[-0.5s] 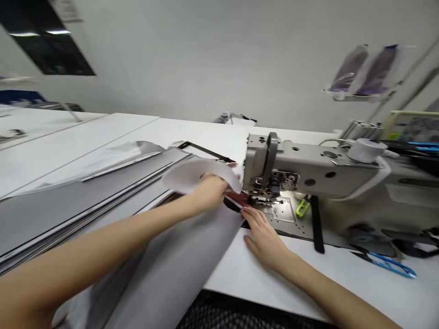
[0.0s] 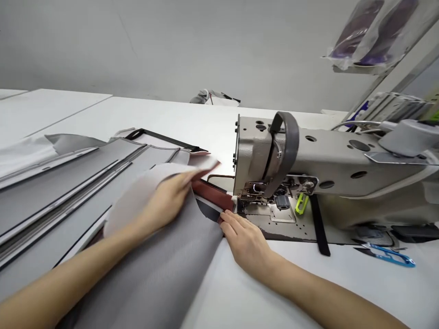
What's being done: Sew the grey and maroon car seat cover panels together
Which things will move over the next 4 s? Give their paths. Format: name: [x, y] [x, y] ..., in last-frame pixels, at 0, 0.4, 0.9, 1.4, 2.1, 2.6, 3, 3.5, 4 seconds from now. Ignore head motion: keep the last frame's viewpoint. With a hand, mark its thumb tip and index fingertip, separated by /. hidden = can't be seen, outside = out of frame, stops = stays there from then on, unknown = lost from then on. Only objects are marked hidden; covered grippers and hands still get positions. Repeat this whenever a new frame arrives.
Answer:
grey and maroon car seat cover: [103, 215] [124, 200] [133, 199] [128, 206] [128, 222] [130, 220] [129, 220] [129, 225] [129, 225]
curved maroon panel with white backing: [151, 185] [169, 196] [178, 189] [176, 192] [184, 200] [184, 200] [185, 201] stops
left hand: [192, 187]/[206, 177] [217, 203]/[225, 201] [220, 210]/[229, 209] [230, 211]/[235, 211] [235, 211]/[242, 212] [234, 214]/[241, 215] [239, 211]/[246, 210] [235, 215]/[243, 216] [237, 213]/[244, 214]
right hand: [232, 230]/[222, 227] [229, 224]/[222, 227] [232, 223]/[227, 230] [240, 221]/[236, 232] [253, 222]/[247, 233] [252, 226]/[246, 238] [253, 239]/[246, 245] [256, 235]/[248, 237] [256, 232]/[247, 231]

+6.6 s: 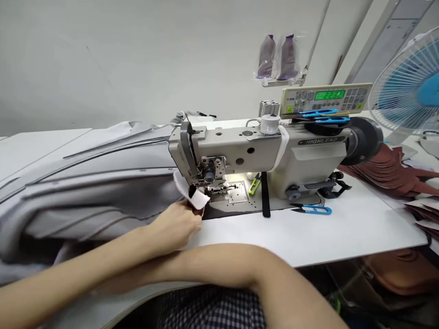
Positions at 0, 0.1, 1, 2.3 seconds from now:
grey and maroon car seat cover: [96, 201] [98, 205] [121, 200] [133, 200]
curved maroon panel with white backing: [187, 187] [176, 186] [162, 195] [164, 206]
left hand: [195, 224]/[190, 228] [197, 227]/[189, 237] [192, 204]/[201, 198] [193, 208]/[203, 209]

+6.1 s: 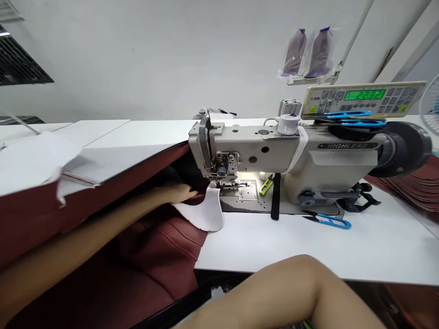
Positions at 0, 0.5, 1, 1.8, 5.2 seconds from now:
grey and maroon car seat cover: [110, 233] [106, 238] [112, 249] [146, 204] [151, 209]
curved maroon panel with white backing: [204, 212] [202, 205] [205, 213] [218, 212] hidden

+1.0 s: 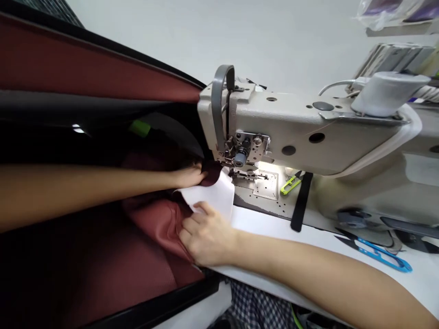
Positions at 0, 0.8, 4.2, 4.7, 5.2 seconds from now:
grey and maroon car seat cover: [103, 224] [141, 181] [148, 187] [155, 186] [151, 212]
curved maroon panel with white backing: [211, 196] [224, 203] hidden hidden [204, 158]
left hand: [207, 172]/[203, 168] [211, 194]/[217, 183] unknown
right hand: [182, 240]/[186, 235] [192, 249]/[190, 243] [208, 226]/[201, 208] [206, 222]/[202, 210] [210, 215]/[205, 206]

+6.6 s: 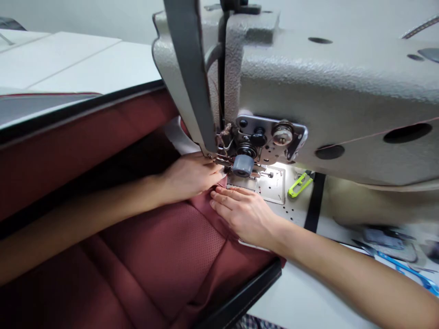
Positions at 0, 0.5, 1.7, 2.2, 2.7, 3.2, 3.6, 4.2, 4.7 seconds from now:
grey and maroon car seat cover: [127, 228] [135, 224] [124, 212] [129, 232] [129, 235] [111, 225] [100, 167] [108, 164] [119, 162]
curved maroon panel with white backing: [185, 142] [187, 142] [191, 158] [192, 150] [188, 152] [209, 171] [180, 158] [180, 167] [179, 169]
left hand: [222, 175]/[216, 176] [219, 172]/[216, 177] [218, 180]/[219, 184] [215, 171]/[219, 175] [216, 178]/[217, 179] [209, 165]/[220, 170] [210, 186]/[215, 184] [210, 179]/[210, 184] [209, 181]/[213, 187]
right hand: [220, 217]/[210, 203] [220, 209]/[211, 200] [228, 199]/[227, 203] [231, 195]/[223, 200] [231, 188]/[223, 193] [206, 242]/[199, 238] [179, 246]/[169, 231] [182, 246]/[176, 221] [157, 266]/[154, 230]

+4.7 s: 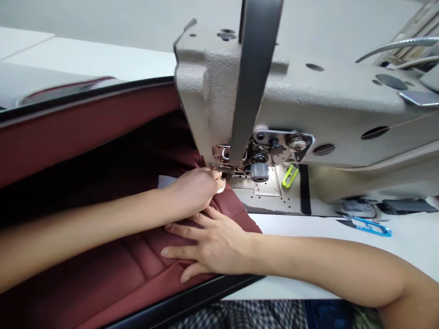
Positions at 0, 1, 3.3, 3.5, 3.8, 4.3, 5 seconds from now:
grey and maroon car seat cover: [110, 187] [105, 184] hidden [115, 135] [121, 132] [123, 136] [130, 135]
curved maroon panel with white backing: [177, 183] hidden hidden [218, 185] [220, 184] [222, 189] [224, 185]
right hand: [178, 286]/[163, 251] [162, 243]/[164, 215] unknown

